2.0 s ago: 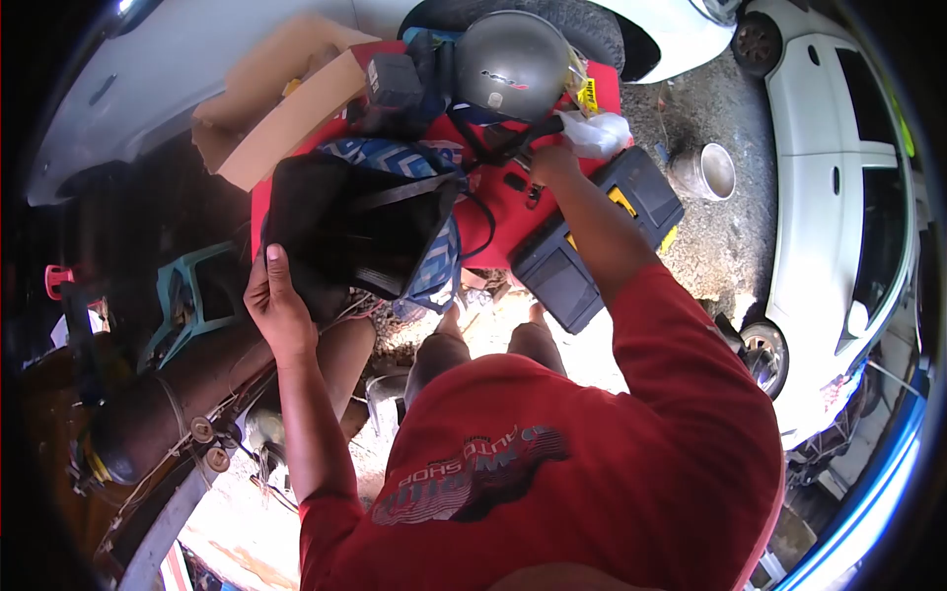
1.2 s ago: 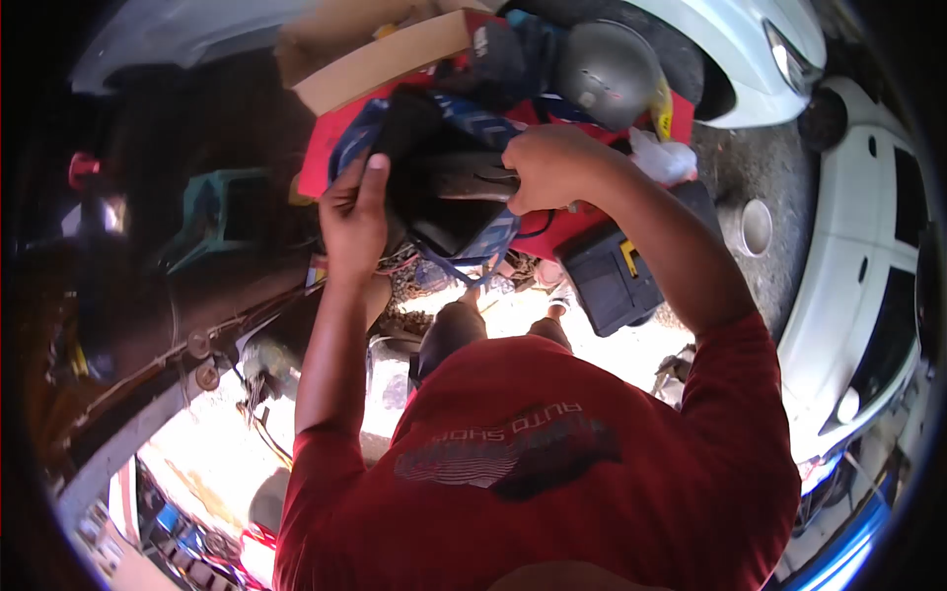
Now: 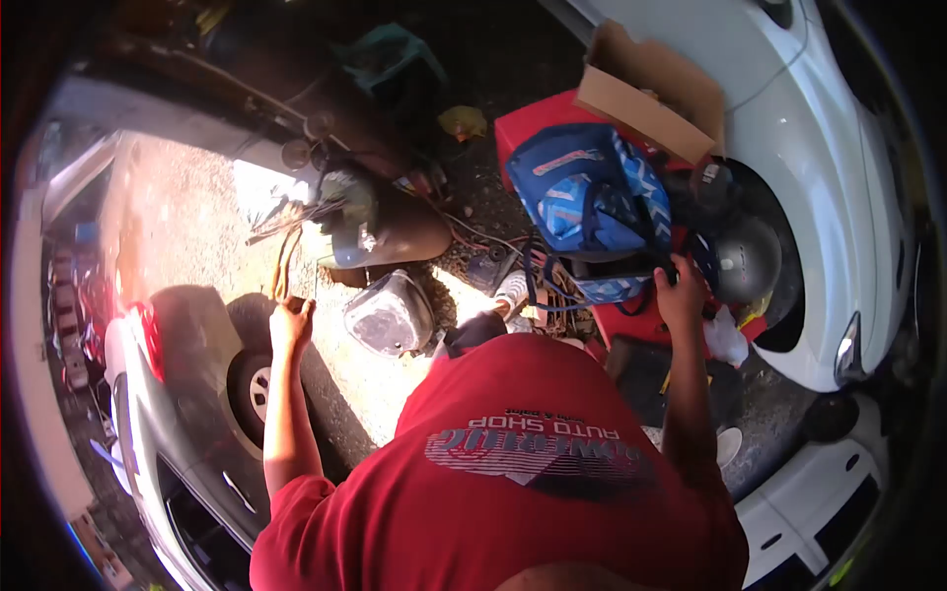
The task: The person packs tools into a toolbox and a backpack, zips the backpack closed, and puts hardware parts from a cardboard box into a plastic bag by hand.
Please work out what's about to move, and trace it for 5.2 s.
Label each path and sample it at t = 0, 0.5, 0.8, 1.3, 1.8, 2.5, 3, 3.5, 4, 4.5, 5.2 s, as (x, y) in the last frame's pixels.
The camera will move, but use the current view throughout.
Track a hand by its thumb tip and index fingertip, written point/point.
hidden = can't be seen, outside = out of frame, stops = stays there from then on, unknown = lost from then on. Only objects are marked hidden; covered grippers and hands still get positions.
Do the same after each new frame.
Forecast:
blue patterned backpack: (595, 204) (594, 202) (588, 212) (600, 218) (624, 212) (607, 214) (607, 212) (612, 218) stops
bundle of thin wire: (267, 231) (267, 231) (267, 231) (267, 231) (267, 231) (267, 231) (267, 231) (287, 188) (508, 126) (628, 254) (697, 362)
left hand: (312, 302)/(307, 305) (602, 286)/(635, 236) (609, 180)/(589, 178) (618, 202)/(596, 203) (668, 161)/(644, 163) (517, 269)/(517, 233) (285, 247)/(265, 213) (280, 204)/(274, 203) (507, 203)/(507, 185) (616, 320)/(633, 282) (662, 408)/(712, 353)
right hand: (659, 271)/(675, 256) (660, 259)/(663, 269) (653, 278)/(660, 269) (676, 283)/(681, 267) (613, 288)/(616, 281) (629, 308)/(638, 284) (623, 302)/(629, 281) (646, 331)/(654, 314) (655, 339)/(678, 313) (625, 386)/(623, 365) (674, 377)/(673, 361)

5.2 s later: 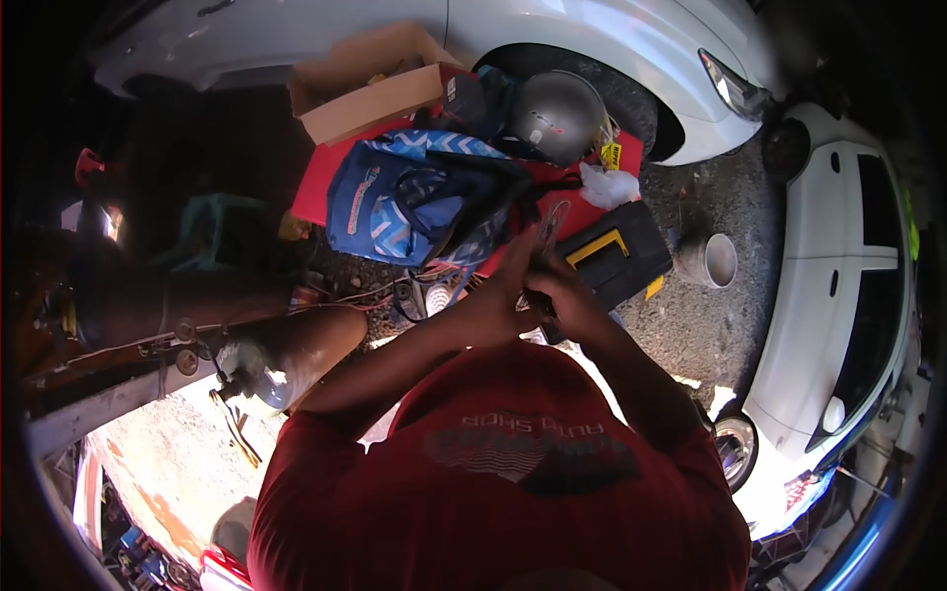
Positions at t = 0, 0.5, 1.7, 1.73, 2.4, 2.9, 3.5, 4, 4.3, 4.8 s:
bundle of thin wire: (545, 244) (489, 189) hidden hidden hidden hidden hidden hidden hidden hidden
left hand: (538, 313)/(534, 229) (398, 182)/(386, 176) (411, 259)/(409, 253) (411, 259)/(409, 255) (418, 285)/(413, 289) (393, 264)/(396, 273) (436, 273)/(417, 266) (452, 264)/(453, 260) (442, 282)/(446, 280) (497, 216)/(486, 211)
right hand: (528, 278)/(518, 267) (470, 198)/(474, 204) (448, 301)/(448, 298) (447, 300)/(446, 296) (419, 267)/(420, 275) (487, 242)/(489, 251) (481, 265)/(482, 273) (496, 227)/(499, 233) (505, 181)/(507, 187) (494, 177)/(494, 180)

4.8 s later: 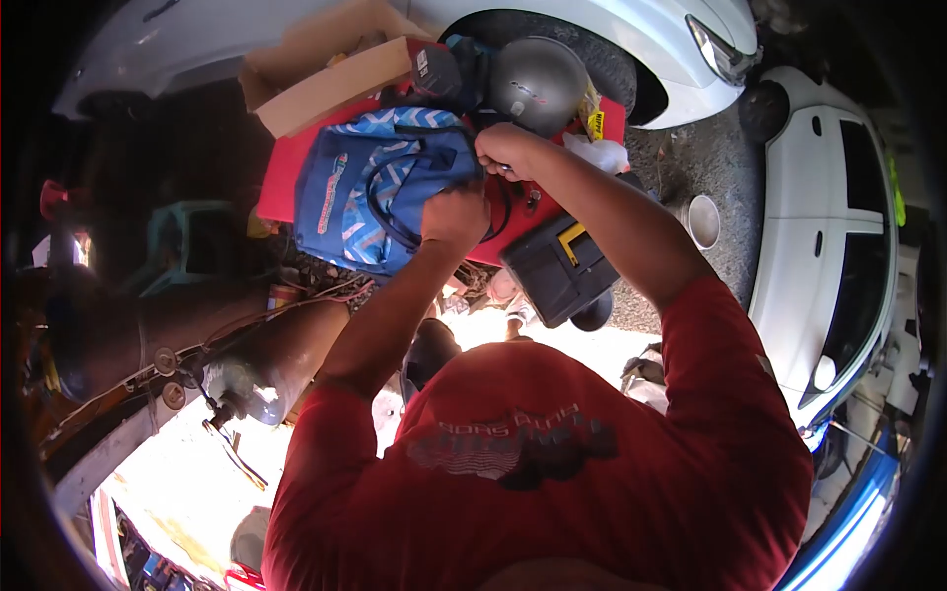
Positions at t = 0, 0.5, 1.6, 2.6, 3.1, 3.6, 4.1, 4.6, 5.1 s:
open cardboard box: (329, 66) (329, 66) (329, 66) (329, 66) (329, 66) (316, 56) (306, 69) (316, 78) (316, 78)
crumpled orange bag: hidden hidden hidden (329, 64) (329, 64) (329, 64) (329, 64) (350, 98) (275, 126)
left hand: (484, 200)/(471, 194) (487, 207)/(481, 205) (260, 220)/(254, 216) (239, 166)/(241, 155) (241, 160)/(239, 152) (256, 117)/(254, 96) (271, 134)/(271, 133) (338, 85)/(337, 86) (283, 125)/(284, 123)
right hand: (477, 157)/(478, 161) (394, 116)/(402, 119) (672, 542)/(663, 516) (543, 269)/(547, 244) (567, 274)/(586, 268) (550, 276)/(587, 274) (492, 299)/(531, 278) (475, 273)/(513, 244) (465, 263)/(501, 235)

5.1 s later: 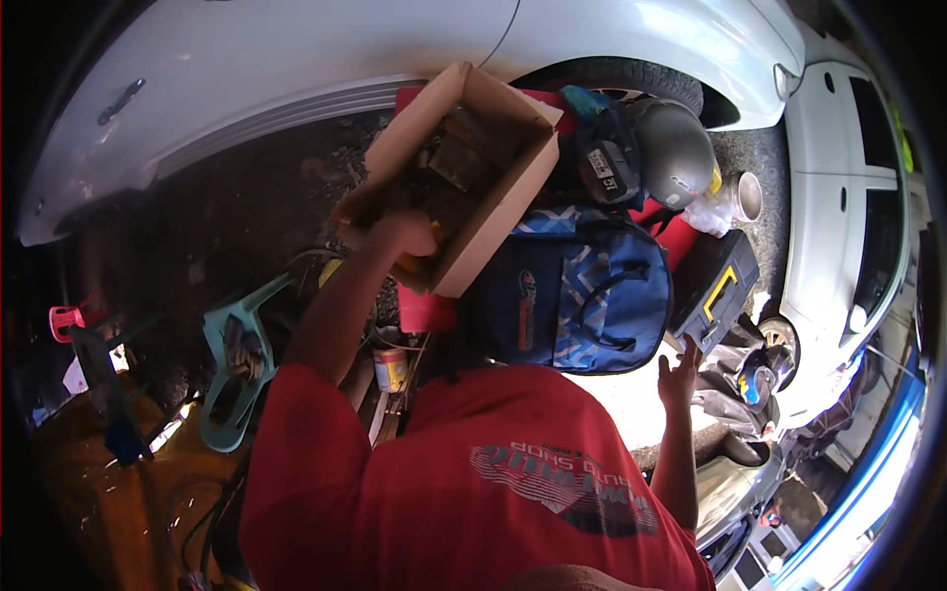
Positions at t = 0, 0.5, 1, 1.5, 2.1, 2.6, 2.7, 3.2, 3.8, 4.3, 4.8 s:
crumpled orange bag: (420, 248) (443, 191) (553, 291) (522, 317) (521, 341) (506, 337) (498, 345) (518, 352) (656, 317) hidden hidden
grey sandpaper sheet: hidden hidden (715, 304) (743, 277) (742, 268) (742, 268) (742, 268) (742, 268) hidden hidden hidden
white plastic bag: (709, 214) (709, 214) (709, 214) (709, 214) (714, 215) (685, 232) (683, 240) stops
yellow Hippo packet: (715, 180) (715, 180) (715, 180) (715, 180) (715, 180) (715, 180) (717, 189) (758, 173) (706, 287) (615, 312) (587, 307)
left hand: (427, 243)/(419, 235) (444, 166)/(436, 160) (564, 251)/(553, 244) (520, 280)/(508, 269) (501, 303)/(488, 293) (491, 300)/(475, 289) (479, 306)/(463, 293) (500, 319)/(480, 305) (646, 307)/(650, 283) (577, 359)/(581, 337) (559, 362)/(561, 345)
right hand: (664, 360)/(686, 335) (667, 371)/(689, 347) (660, 314)/(678, 274) (702, 250)/(709, 252) (706, 222)/(709, 221) (698, 228)/(709, 220) (705, 212)/(719, 206) (763, 203)/(760, 199) (708, 328)/(717, 310) (711, 217)/(711, 209) (689, 188)/(689, 178)

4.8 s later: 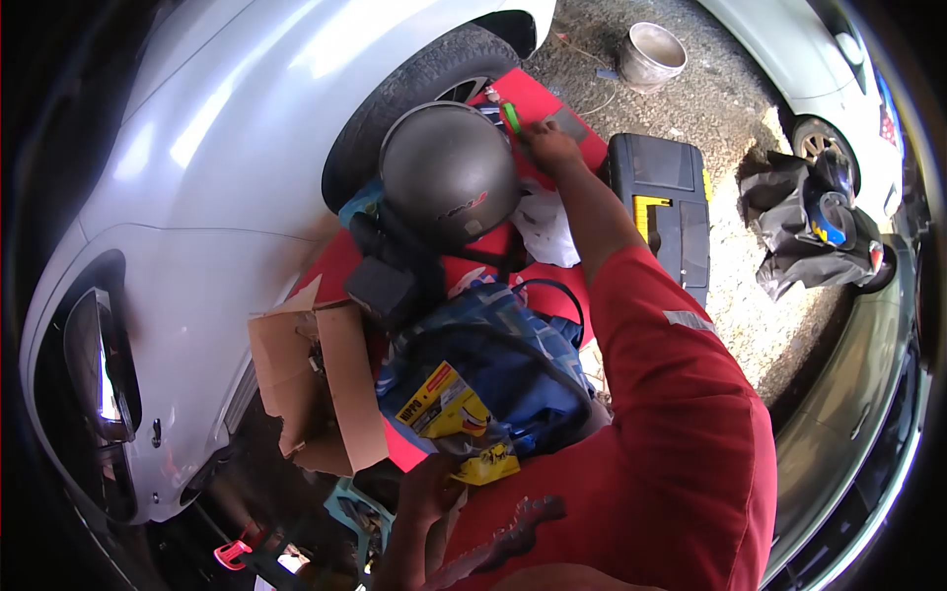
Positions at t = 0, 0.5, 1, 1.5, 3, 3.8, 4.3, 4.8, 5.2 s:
crumpled orange bag: hidden hidden hidden hidden (415, 516) (433, 532) (467, 519) (496, 489) (504, 497)
yellow Hippo packet: (457, 423) (455, 425) (454, 418) (450, 424) (415, 470) (456, 483) (497, 480) hidden hidden
left hand: (465, 481)/(456, 467) (462, 482)/(452, 468) (466, 481)/(454, 466) (464, 483)/(451, 470) (406, 513)/(393, 513) (436, 496)/(428, 472) (484, 487)/(480, 463) (491, 454)/(482, 444) (504, 461)/(499, 454)
right hand: (532, 149)/(525, 137) (538, 144)/(540, 140) (577, 144)/(575, 148) (529, 153)/(540, 147) (564, 207)/(552, 225) (466, 467)/(465, 460) (492, 445)/(483, 443) (502, 465)/(491, 455) (515, 456)/(506, 456)

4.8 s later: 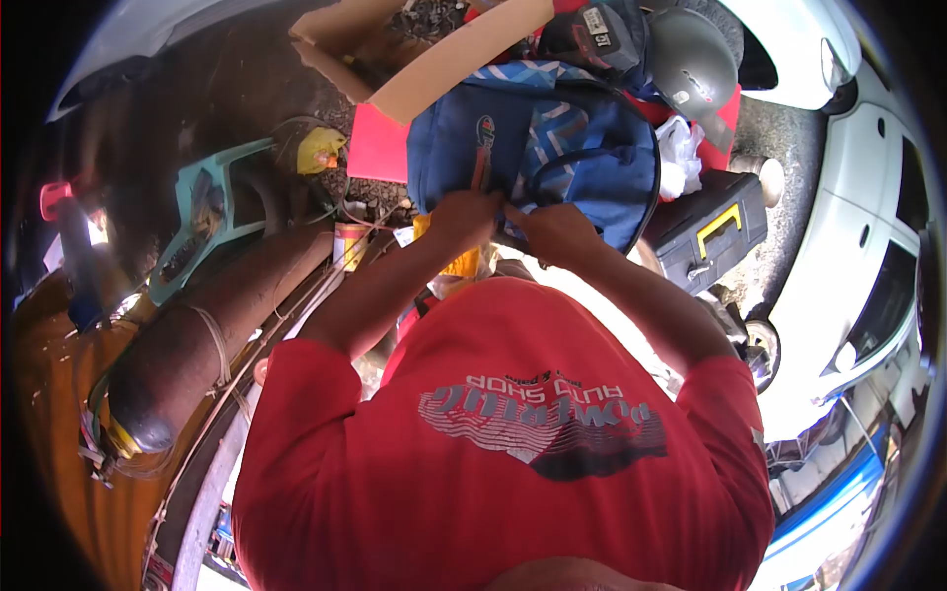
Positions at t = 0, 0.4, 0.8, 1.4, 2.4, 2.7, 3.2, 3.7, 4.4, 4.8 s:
blue patterned backpack: (533, 155) (533, 155) (533, 155) (534, 158) (539, 157) (536, 160) (541, 160) (553, 167) (564, 167) (568, 166)
crumpled orange bag: (456, 257) (459, 271) (471, 270) (464, 247) (417, 220) (413, 226) (420, 220) (443, 201) (440, 202) (432, 206)
yellow Hippo packet: hidden hidden hidden hidden (450, 230) (449, 235) (456, 223) (468, 205) (472, 201) (456, 210)
left hand: (494, 220)/(493, 205) (502, 237)/(505, 227) (506, 237)/(503, 231) (509, 212)/(503, 203) (472, 186)/(484, 178) (467, 194)/(481, 182) (475, 184)/(497, 153) (491, 157)/(515, 109) (485, 158)/(512, 113) (472, 159)/(503, 116)
right hand: (523, 235)/(518, 218) (538, 239)/(525, 232) (535, 237)/(520, 229) (530, 249)/(515, 233) (503, 185)/(501, 196) (495, 190)/(487, 175) (518, 152)/(524, 128) (532, 137)/(537, 132) (507, 152)/(507, 144) (488, 216)/(489, 217)

